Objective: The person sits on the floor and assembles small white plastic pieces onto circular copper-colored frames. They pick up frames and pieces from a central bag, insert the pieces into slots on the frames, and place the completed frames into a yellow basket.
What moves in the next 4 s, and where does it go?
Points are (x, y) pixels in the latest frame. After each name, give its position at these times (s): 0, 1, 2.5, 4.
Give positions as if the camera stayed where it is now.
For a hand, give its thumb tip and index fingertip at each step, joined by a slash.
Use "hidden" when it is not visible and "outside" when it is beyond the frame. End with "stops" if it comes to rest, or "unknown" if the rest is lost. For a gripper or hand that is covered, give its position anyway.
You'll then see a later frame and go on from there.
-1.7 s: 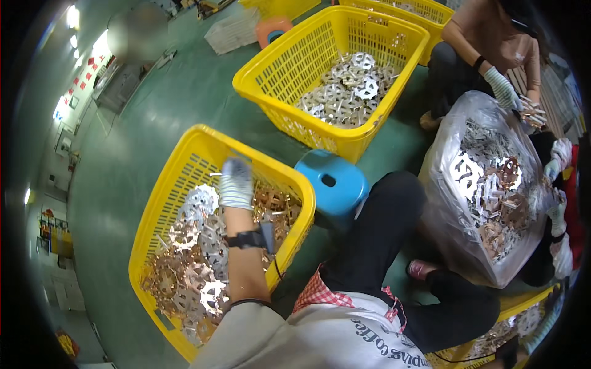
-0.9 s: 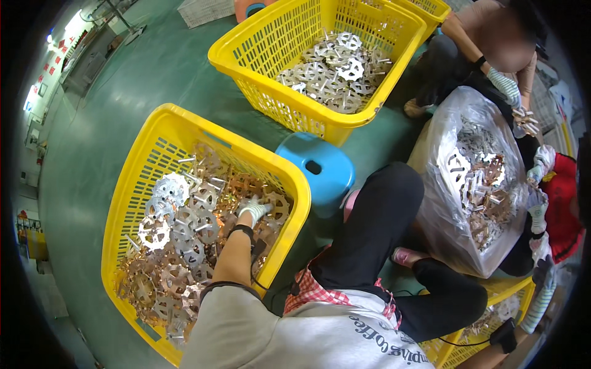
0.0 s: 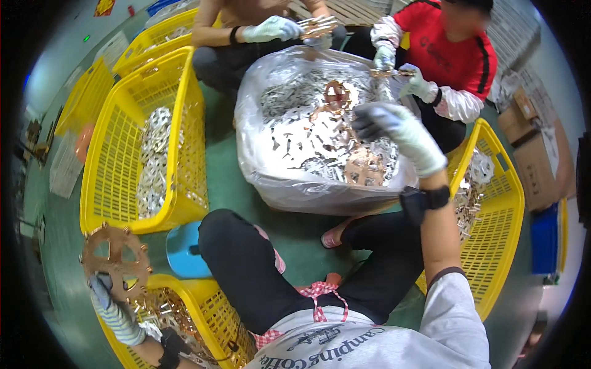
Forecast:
round copper frame: (116, 261) (294, 144) (323, 147) (303, 129)
white plastic strip: hidden hidden (334, 140) (301, 111)
left hand: (100, 286)/(101, 272) (287, 132)/(290, 125) (321, 144)/(328, 131) (288, 102)/(290, 103)
right hand: (375, 110)/(357, 115) (348, 144)/(342, 135) (340, 147)/(338, 137) (340, 187)/(334, 182)

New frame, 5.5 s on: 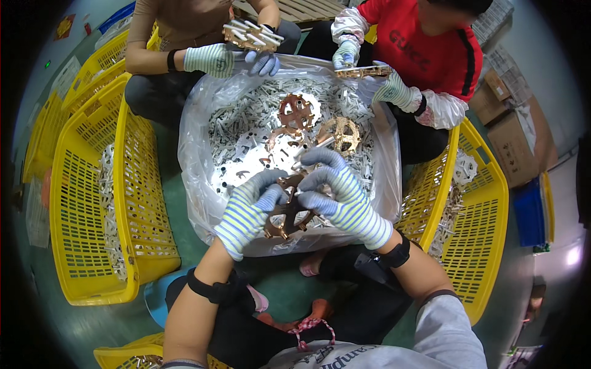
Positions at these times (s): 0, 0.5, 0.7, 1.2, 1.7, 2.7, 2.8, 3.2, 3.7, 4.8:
round copper frame: (289, 208) (293, 213) (291, 206) (278, 200) (260, 206) (290, 213) (291, 208) (289, 209) (283, 197) (269, 203)
white plastic strip: (300, 193) hidden hidden hidden hidden hidden hidden hidden hidden (286, 186)
left hand: (278, 187)/(284, 178) (286, 197)/(295, 186) (292, 205)/(293, 186) (280, 182)/(272, 171) (259, 195)/(259, 177) (290, 198)/(292, 183) (289, 196)/(292, 183) (282, 190)/(289, 183) (296, 200)/(289, 181) (259, 191)/(257, 179)
right hand: (304, 202)/(306, 190) (302, 209)/(302, 195) (301, 211)/(296, 196) (301, 187)/(300, 176) (319, 216)/(314, 214) (311, 190)/(304, 177) (310, 189)/(306, 176) (297, 203)/(298, 189) (297, 211)/(291, 197) (314, 175)/(311, 162)

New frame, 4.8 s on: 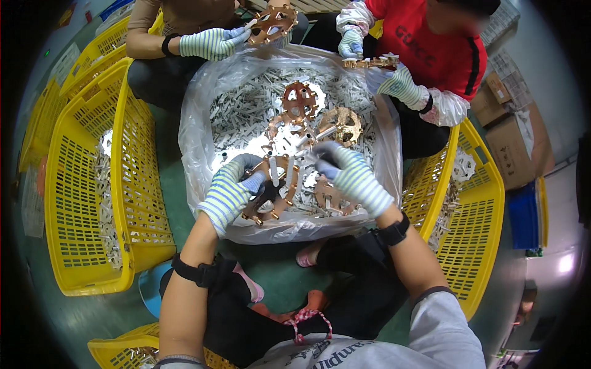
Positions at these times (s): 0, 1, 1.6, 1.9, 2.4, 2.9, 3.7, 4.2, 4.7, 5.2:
round copper frame: (272, 189) (301, 182) (304, 178) (301, 177) (299, 199) (297, 134) (246, 131) (212, 119) (217, 125) (263, 128)
round copper frame: (335, 194) (335, 194) (335, 194) (335, 194) (335, 194) (335, 194) (335, 194) (339, 169) (310, 107) (310, 107)
white plastic strip: (300, 178) hidden hidden hidden hidden (318, 107) (279, 128) (243, 113) (241, 124) (293, 132)
white plastic strip: (290, 173) hidden hidden hidden hidden (331, 126) (271, 148) (239, 135) (238, 142) (282, 148)
white plastic strip: (273, 171) hidden hidden hidden hidden (325, 148) (255, 161) (226, 148) (230, 151) (264, 153)
white plastic strip: hidden (296, 179) (295, 174) (294, 176) (298, 172) (315, 170) (231, 161) (204, 152) (220, 143) (236, 134)
left hand: (262, 177)/(260, 165) (292, 177)/(295, 160) (297, 181)/(295, 159) (306, 186)/(302, 164) (290, 166)/(286, 161) (289, 172)/(289, 157) (216, 138)/(218, 126) (187, 128)/(188, 120) (217, 138)/(203, 117) (254, 140)/(246, 124)
right hand: (318, 163)/(315, 150) (305, 188)/(303, 171) (304, 188)/(302, 173) (303, 197)/(297, 183) (314, 170)/(306, 150) (338, 144)/(323, 128) (336, 170)/(342, 144) (353, 150)/(356, 142) (339, 156)/(339, 151) (337, 213)/(332, 204)

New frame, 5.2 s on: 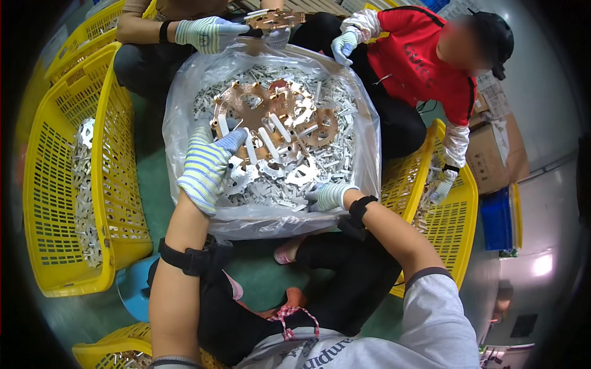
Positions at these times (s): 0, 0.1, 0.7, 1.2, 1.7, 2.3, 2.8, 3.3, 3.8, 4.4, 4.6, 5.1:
round copper frame: (251, 122) (255, 130) (265, 172) (289, 189) (290, 183) (296, 190) (294, 178) (301, 172) (302, 161) (301, 178) (303, 175) (289, 166)
white plastic strip: (280, 127) (284, 141) hidden hidden hidden hidden hidden hidden hidden hidden hidden hidden
white plastic strip: hidden hidden (319, 149) (295, 155) (300, 159) hidden hidden hidden hidden hidden hidden hidden
white plastic strip: hidden hidden hidden hidden hidden hidden hidden hidden hidden (334, 175) (334, 169) (315, 159)
left hand: (242, 133)/(233, 117) (241, 129)/(234, 114) (260, 146)/(258, 135) (287, 157)/(290, 167) (287, 164)/(286, 165) (294, 178)/(291, 173) (288, 160)/(284, 149) (296, 165)/(298, 148) (306, 168)/(297, 151) (314, 188)/(311, 172) (318, 187)/(313, 171) (290, 149)/(281, 136)
right hand: (314, 210)/(309, 202) (313, 211)/(306, 205) (332, 156)/(323, 151) (313, 173)/(303, 159) (316, 152)/(319, 145) (310, 177)/(307, 164) (329, 154)/(329, 146) (304, 171)/(296, 166) (302, 177)/(294, 169) (368, 135)/(345, 126) (357, 140)/(339, 131) (321, 170)/(324, 158)

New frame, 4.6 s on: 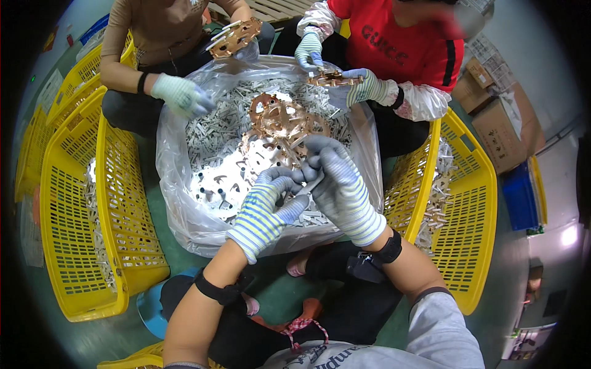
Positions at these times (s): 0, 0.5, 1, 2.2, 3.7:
round copper frame: (286, 194) (268, 187) (286, 191) (270, 190) (283, 187)
white plastic strip: (310, 185) (290, 178) hidden hidden hidden
left hand: (303, 204)/(298, 187) (265, 170)/(258, 157) (273, 189)/(272, 168) (246, 163)/(252, 160) (282, 186)/(281, 167)
right hand: (330, 151)/(312, 143) (297, 189)/(300, 174) (291, 184)/(296, 173) (277, 212)/(276, 197) (288, 193)/(286, 178)

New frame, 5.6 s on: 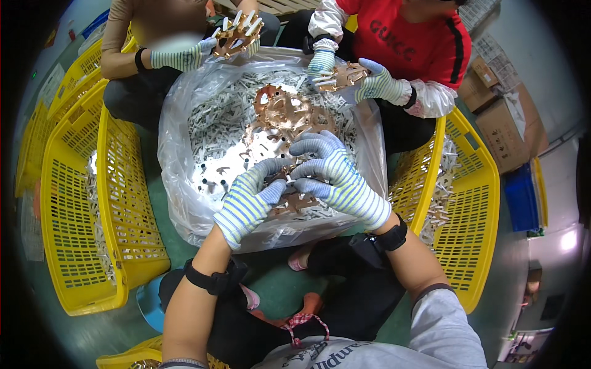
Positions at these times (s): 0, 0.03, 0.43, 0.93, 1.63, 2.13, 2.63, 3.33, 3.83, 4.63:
round copper frame: (292, 187) (292, 187) (289, 187) (284, 185) (289, 207) (288, 183) (290, 183) (295, 172) (283, 159) (294, 142)
left hand: (285, 183)/(289, 166) (285, 183)/(289, 166) (283, 185)/(287, 165) (291, 188)/(288, 170) (281, 172)/(279, 167) (261, 164)/(261, 151) (262, 165)/(262, 153) (272, 177)/(269, 157) (257, 163)/(255, 148) (269, 177)/(267, 160)
right hand: (300, 190)/(298, 176) (300, 189)/(298, 176) (298, 188)/(296, 177) (299, 190)/(298, 179) (296, 185)/(293, 167) (321, 150)/(305, 145) (317, 157)/(306, 150) (329, 145)/(312, 143) (314, 163)/(304, 138) (334, 148)/(324, 122)

